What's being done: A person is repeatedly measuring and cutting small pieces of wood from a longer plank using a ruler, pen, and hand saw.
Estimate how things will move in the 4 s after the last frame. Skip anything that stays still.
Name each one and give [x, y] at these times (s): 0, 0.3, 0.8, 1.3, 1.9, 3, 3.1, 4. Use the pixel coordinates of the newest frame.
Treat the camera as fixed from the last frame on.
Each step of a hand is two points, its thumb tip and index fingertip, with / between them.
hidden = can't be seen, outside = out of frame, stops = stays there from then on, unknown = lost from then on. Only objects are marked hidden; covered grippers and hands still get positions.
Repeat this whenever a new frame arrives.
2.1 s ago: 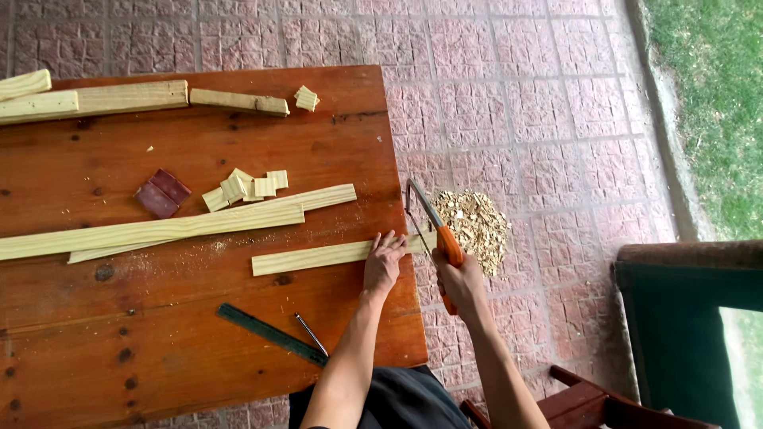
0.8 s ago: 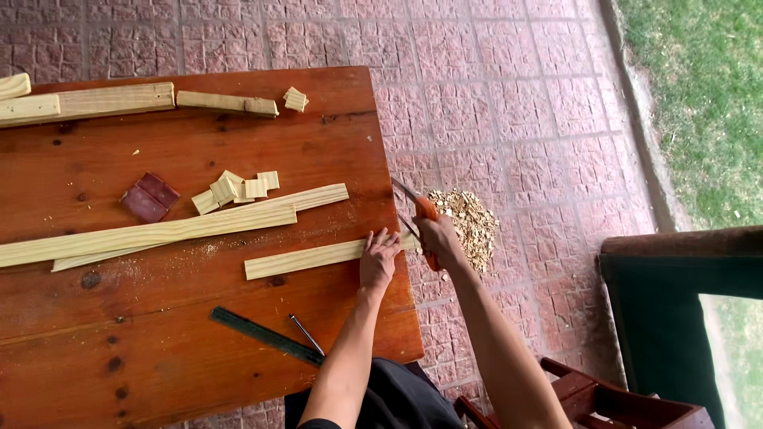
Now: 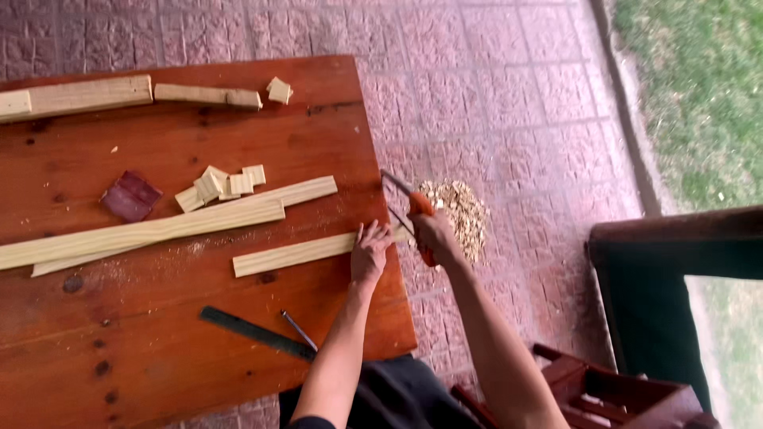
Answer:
right hand: [411, 214]/[413, 226] [413, 220]/[413, 232] [409, 212]/[413, 221] [412, 204]/[415, 214] [412, 201]/[415, 209] [405, 204]/[410, 212] [405, 202]/[409, 210] [416, 211]/[418, 221]

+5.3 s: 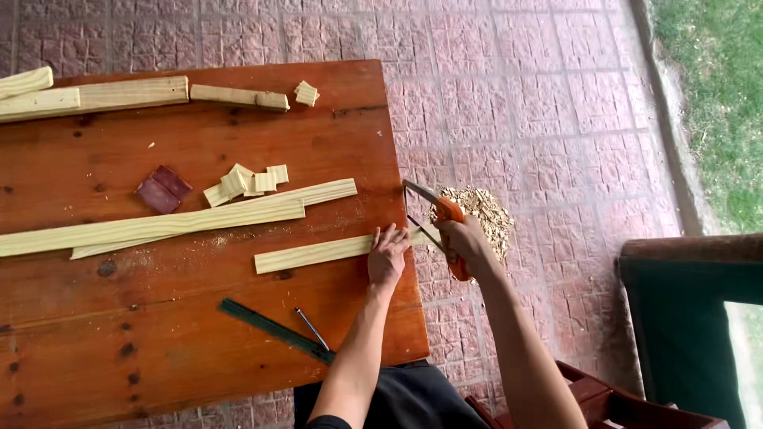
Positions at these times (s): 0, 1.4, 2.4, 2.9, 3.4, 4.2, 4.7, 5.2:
right hand: [437, 224]/[444, 237] [433, 222]/[433, 234] [433, 216]/[437, 233] [430, 215]/[433, 228] [436, 200]/[441, 212] [426, 218]/[426, 227] [444, 203]/[445, 211] [434, 226]/[434, 235]

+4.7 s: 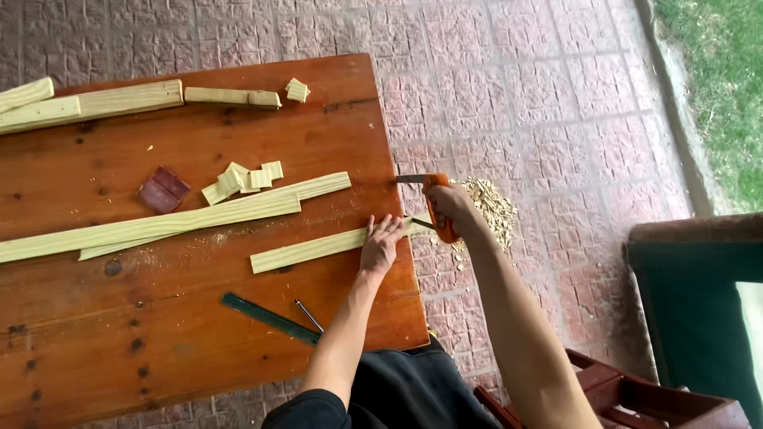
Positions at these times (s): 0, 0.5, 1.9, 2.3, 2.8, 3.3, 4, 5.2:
hand saw with orange handle: [434, 197] [427, 203] [425, 198] [415, 195] [415, 195] [427, 199] [418, 196] [425, 193]
right hand: [430, 189]/[432, 197] [421, 212]/[422, 221] [417, 203]/[420, 215] [409, 203]/[410, 212] [408, 197]/[411, 205] [422, 209]/[423, 217] [412, 207]/[414, 215] [418, 196]/[422, 204]

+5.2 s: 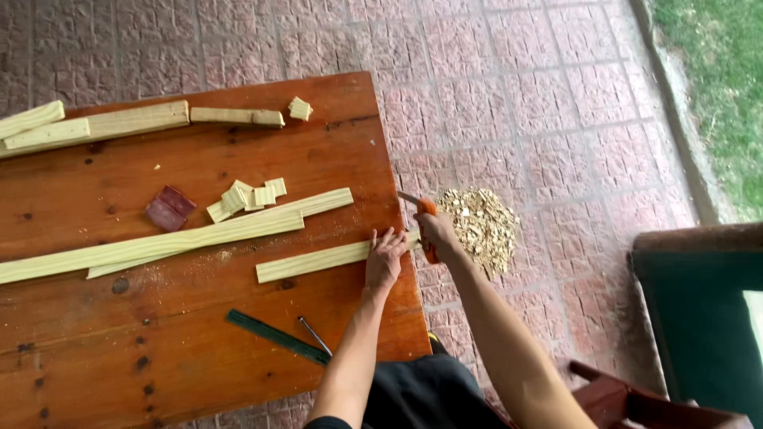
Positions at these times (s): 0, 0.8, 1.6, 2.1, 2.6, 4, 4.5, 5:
left hand: [404, 248]/[407, 237] [405, 248]/[407, 236] [402, 247]/[405, 235] [405, 246]/[412, 225] [414, 233]/[419, 238] [412, 239]/[413, 241] [417, 235]/[416, 241] [416, 233]/[412, 234]
right hand: [418, 216]/[421, 224] [410, 220]/[414, 228] [419, 222]/[425, 234] [419, 228]/[423, 236] [418, 230]/[422, 239] [418, 232]/[421, 241] [421, 240]/[426, 250] [420, 240]/[426, 249]

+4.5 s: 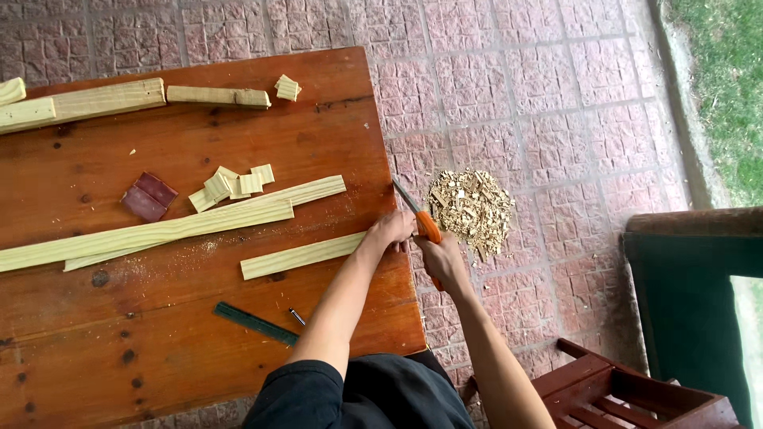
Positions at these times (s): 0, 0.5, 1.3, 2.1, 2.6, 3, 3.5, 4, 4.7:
right hand: [419, 239]/[424, 250] [418, 239]/[424, 248] [420, 235]/[425, 246] [417, 226]/[421, 233] [419, 226]/[421, 235] [418, 226]/[421, 238] [416, 224]/[417, 232] [421, 237]/[424, 246] [414, 238]/[418, 247]

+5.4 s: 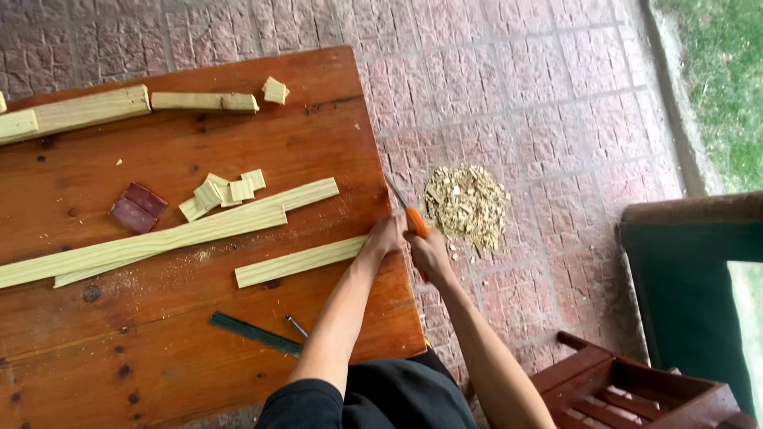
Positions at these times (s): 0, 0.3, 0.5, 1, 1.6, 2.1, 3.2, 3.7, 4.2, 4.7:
hand saw with orange handle: [414, 220] [408, 218] [419, 228] [412, 218] [421, 230] [412, 223] [420, 226] [407, 216] [425, 220] [451, 242]
short pale wooden plank: [322, 256] [321, 256] [322, 256] [321, 257] [321, 257] [323, 260] [322, 262] [322, 262] [320, 262] [306, 282]
right hand: [406, 235]/[411, 244] [403, 230]/[405, 240] [412, 241]/[417, 253] [406, 231]/[407, 241] [416, 252]/[419, 260] [406, 235]/[409, 245] [413, 241]/[418, 249] [400, 219]/[405, 226] [424, 227]/[426, 238] [449, 273]/[460, 291]

